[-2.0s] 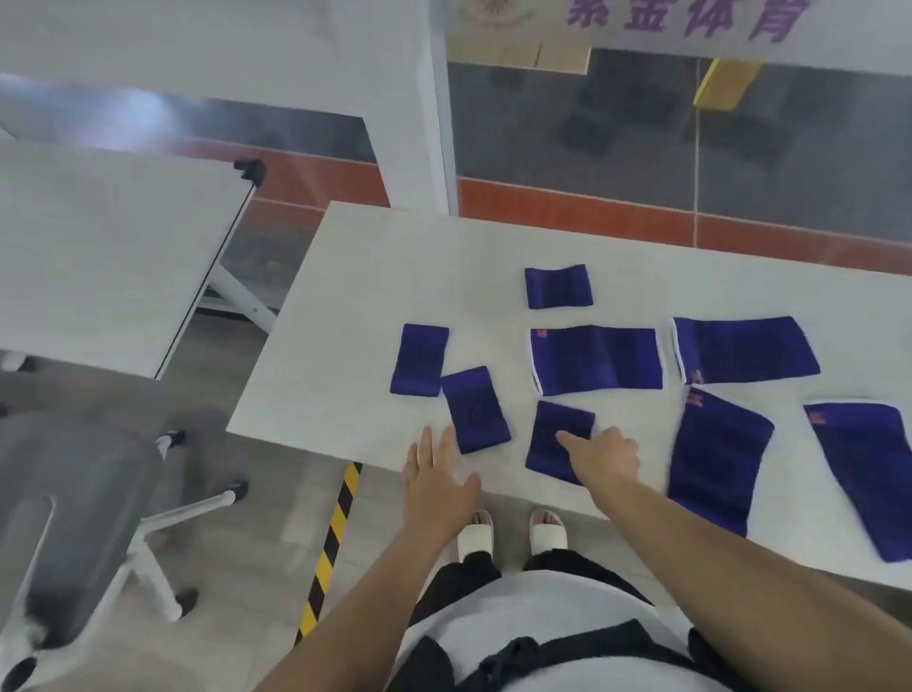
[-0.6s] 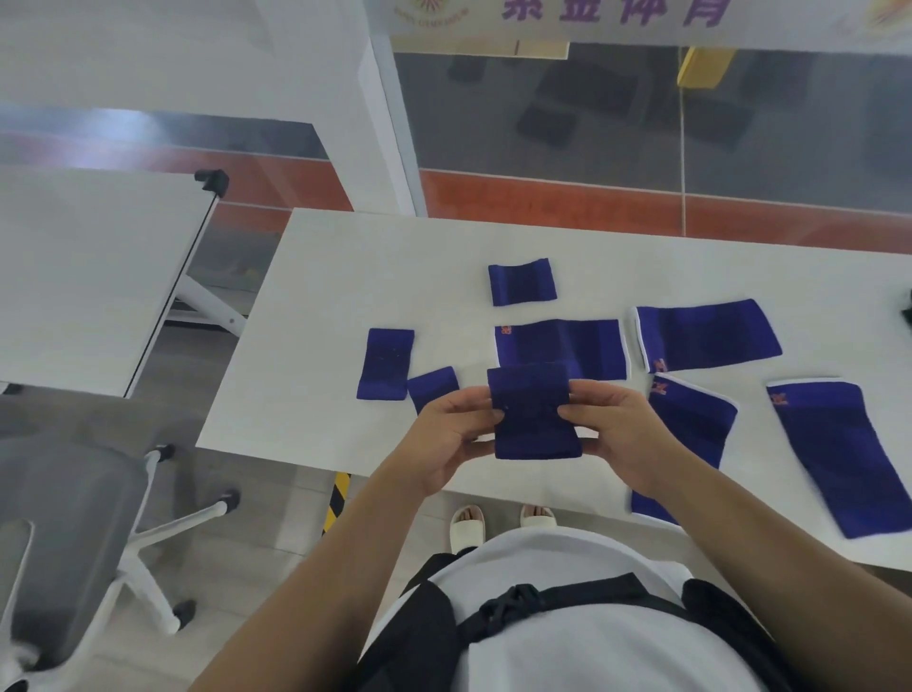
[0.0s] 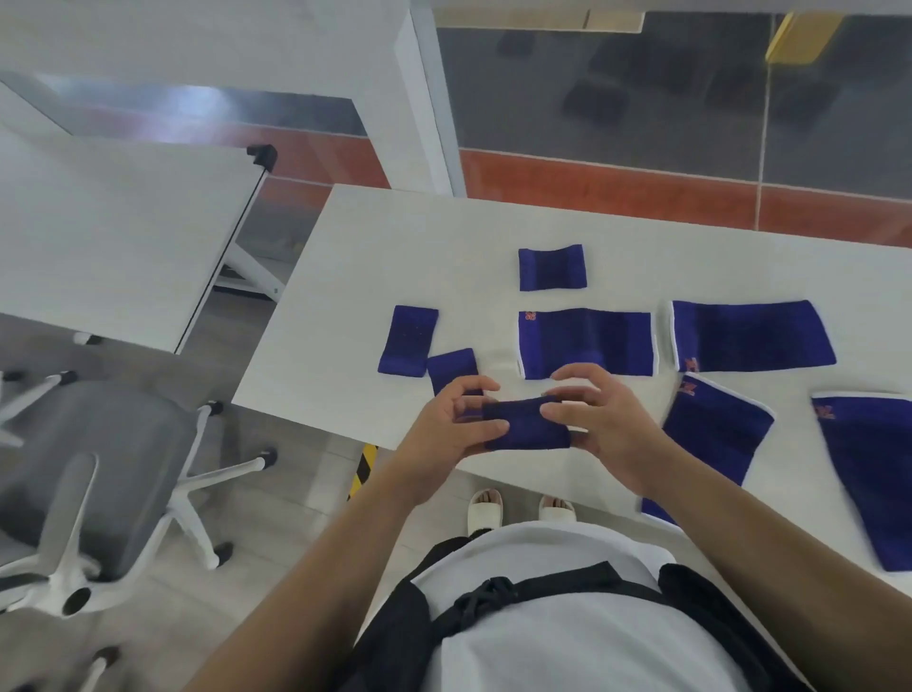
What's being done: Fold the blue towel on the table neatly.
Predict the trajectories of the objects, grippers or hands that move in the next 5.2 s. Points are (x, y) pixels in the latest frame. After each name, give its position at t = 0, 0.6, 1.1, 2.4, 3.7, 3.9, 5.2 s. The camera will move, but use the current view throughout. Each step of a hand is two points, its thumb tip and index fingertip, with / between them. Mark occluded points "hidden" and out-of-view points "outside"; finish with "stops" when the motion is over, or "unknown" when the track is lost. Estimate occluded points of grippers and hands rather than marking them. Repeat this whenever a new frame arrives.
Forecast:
small blue wristband: (526, 424) (464, 438) (410, 395) (524, 464) (488, 419) (493, 410) (470, 371)
small blue wristband: (455, 375) (455, 375) (455, 375) (462, 401) (470, 371) (476, 362) (435, 369)
left hand: (508, 423)/(499, 392) (450, 432)/(451, 422) (389, 399)/(392, 379) (445, 380)/(443, 357) (454, 361)/(454, 345) (444, 334)/(445, 331) (428, 342)/(445, 319)
right hand: (541, 407)/(547, 387) (479, 433)/(474, 420) (415, 393)/(424, 384) (522, 469)/(531, 456) (507, 392)/(502, 383) (510, 386)/(509, 373) (467, 360)/(453, 343)

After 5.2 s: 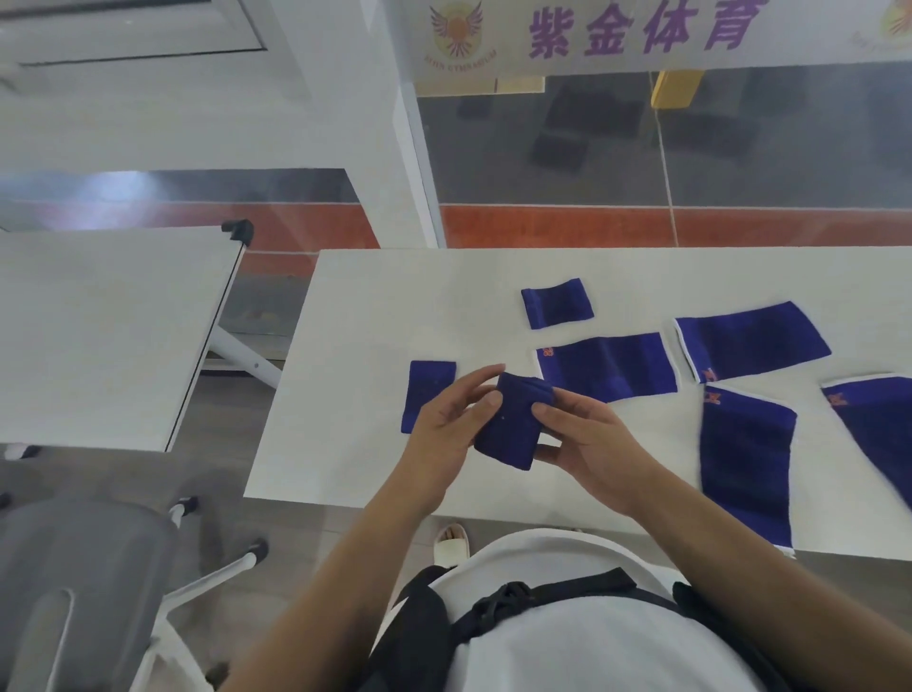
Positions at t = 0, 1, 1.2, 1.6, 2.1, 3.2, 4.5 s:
small blue wristband: (533, 417) (452, 452) (431, 451) (373, 437) (327, 430) hidden (354, 433)
small blue wristband: (510, 421) (460, 445) (449, 446) (407, 431) (349, 439) (352, 432) (352, 432)
small blue wristband: (428, 392) (428, 392) (428, 392) (428, 392) (428, 392) (428, 392) (486, 417)
left hand: (495, 394)/(506, 367) (446, 455)/(448, 423) (433, 452)/(435, 424) (381, 439)/(390, 427) (342, 454)/(334, 431) (367, 428)/(375, 408) (474, 415)/(475, 398)
right hand: (535, 406)/(513, 391) (477, 426)/(483, 414) (467, 432)/(464, 418) (412, 439)/(410, 415) (364, 468)/(357, 443) (421, 443)/(423, 397) (490, 402)/(493, 384)

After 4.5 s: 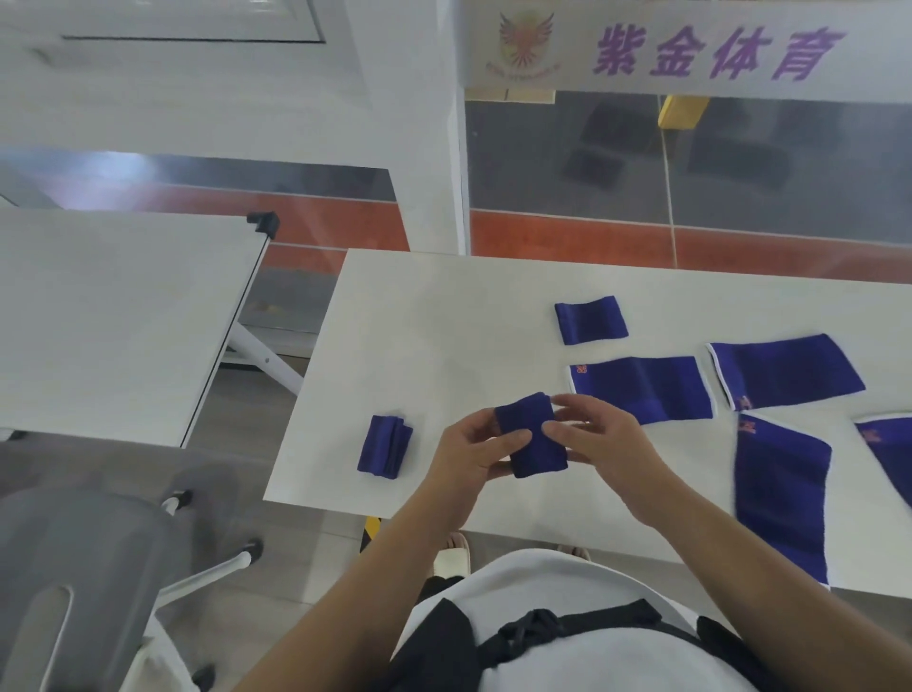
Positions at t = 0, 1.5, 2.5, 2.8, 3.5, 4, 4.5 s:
small blue wristband: (532, 435) (392, 438) (395, 445) (393, 444) (387, 435) stops
left hand: (526, 435)/(523, 415) (381, 451)/(371, 431) (397, 467)/(388, 436) (400, 462)/(379, 427) (562, 443)/(565, 392) (590, 358)/(584, 328) (585, 327)/(572, 313)
right hand: (545, 423)/(545, 403) (403, 423)/(395, 420) (400, 430)/(408, 423) (405, 411)/(413, 411) (628, 475)/(647, 457) (714, 485)/(720, 464) (747, 477)/(743, 453)

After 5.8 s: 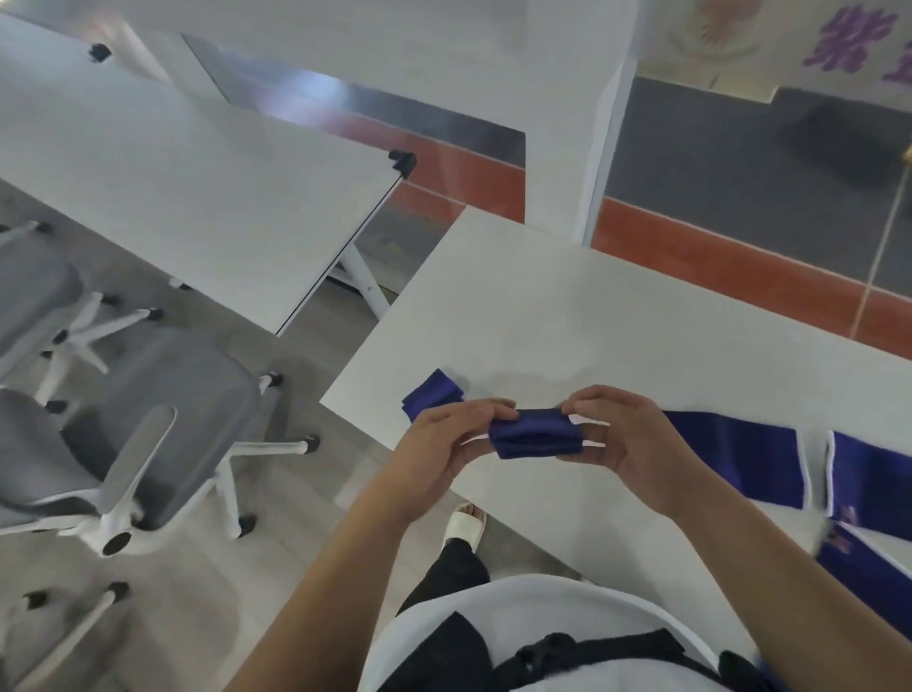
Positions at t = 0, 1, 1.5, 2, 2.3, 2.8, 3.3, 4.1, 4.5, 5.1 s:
small blue wristband: (536, 432) (417, 395) (428, 394) stops
large blue sleeve with white trim: (735, 457) (735, 457) (735, 457) (735, 457) (735, 457) (735, 457) (735, 457) (713, 478) (695, 511) (719, 507)
left hand: (487, 415)/(514, 416) (409, 376)/(424, 358) (414, 381)/(426, 363) (418, 382)/(430, 365) (416, 383)/(426, 362) (428, 370)/(440, 339) (611, 480)/(637, 431) (683, 475)/(720, 436) (660, 517)/(665, 478) (692, 497)/(706, 496)
right hand: (572, 414)/(566, 413) (425, 406)/(428, 409) (424, 406)/(426, 411) (438, 403)/(438, 412) (442, 401)/(442, 417) (479, 421)/(481, 428) (647, 566)/(695, 557) (744, 585)/(778, 551) (709, 547)/(731, 501) (737, 509)/(750, 487)

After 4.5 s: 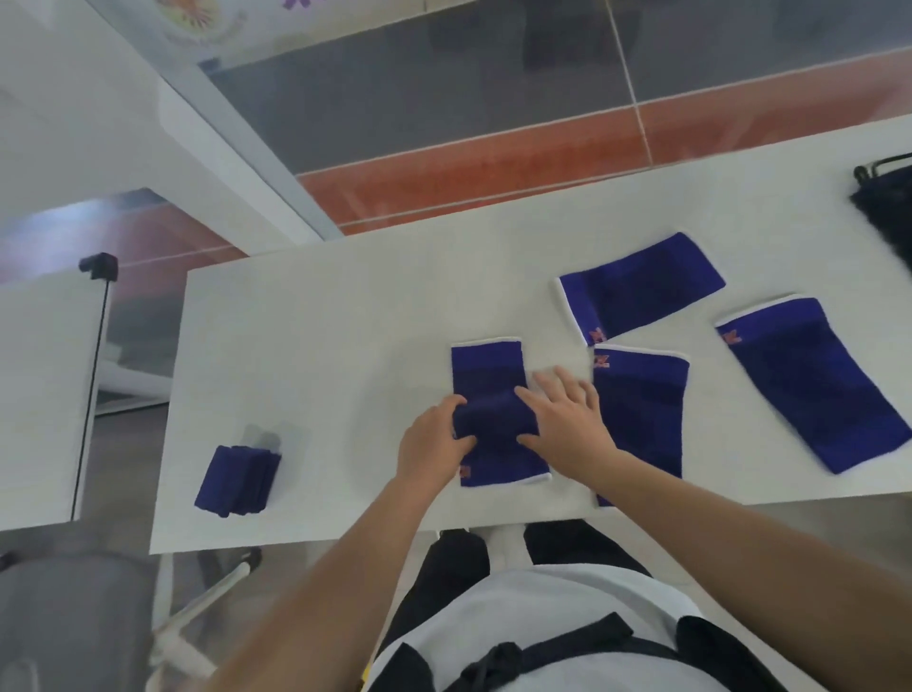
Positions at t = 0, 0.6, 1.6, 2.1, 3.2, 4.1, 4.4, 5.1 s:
large blue sleeve with white trim: (499, 412) (480, 410) (399, 418) (396, 451) (413, 448) (425, 453) stops
large blue sleeve with white trim: (641, 421) (641, 421) (641, 421) (641, 421) (641, 421) (641, 421) (628, 426) (678, 395)
left hand: (473, 438)/(464, 403) (458, 417)/(469, 408) (377, 413)/(374, 373) (363, 449)/(366, 433) (391, 468)/(399, 427) (608, 438)/(574, 395) (614, 427)/(589, 406) (639, 421)/(644, 394)
right hand: (518, 434)/(518, 385) (490, 403)/(491, 378) (437, 402)/(419, 395) (436, 433)/(431, 424) (435, 478)/(448, 431) (681, 451)/(695, 415) (675, 442)/(685, 420) (748, 437)/(729, 406)

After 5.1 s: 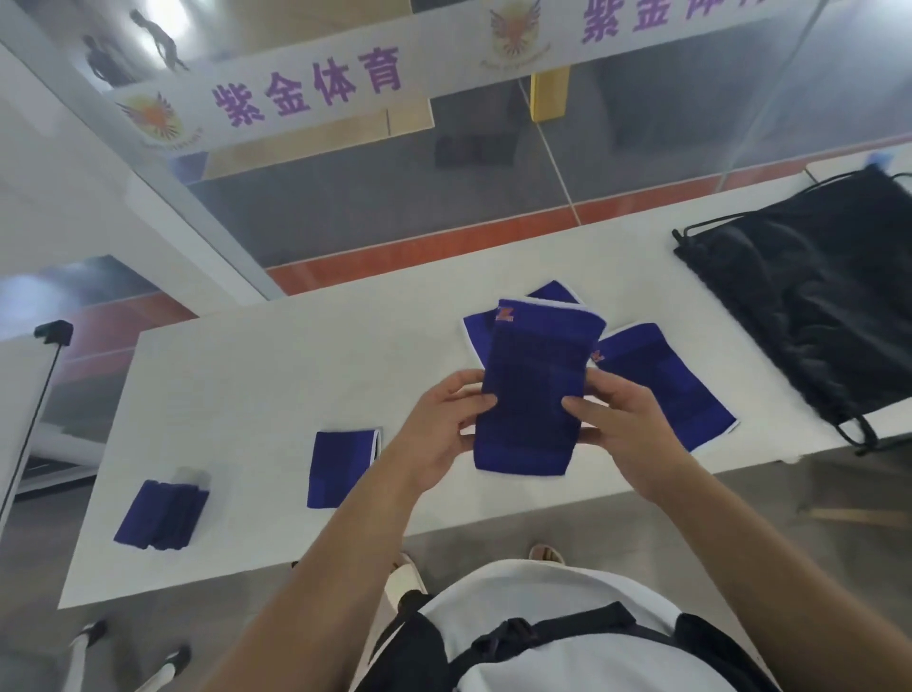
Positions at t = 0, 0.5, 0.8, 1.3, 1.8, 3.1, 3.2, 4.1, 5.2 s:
large blue sleeve with white trim: (534, 388) (537, 454) (538, 448) (561, 431) (549, 462) (340, 469) (335, 463) (332, 468) (334, 441)
left hand: (492, 401)/(500, 383) (489, 407)/(498, 394) (507, 428)/(513, 404) (525, 436)/(525, 385) (517, 433)/(511, 420) (323, 492)/(324, 448) (310, 484)/(317, 439) (323, 475)/(327, 429) (507, 416)/(520, 389)
right hand: (566, 403)/(549, 379) (582, 413)/(539, 407) (568, 414)/(545, 400) (594, 400)/(587, 374) (581, 420)/(574, 423) (371, 470)/(364, 438) (360, 467)/(358, 433) (337, 480)/(361, 437) (597, 425)/(641, 405)

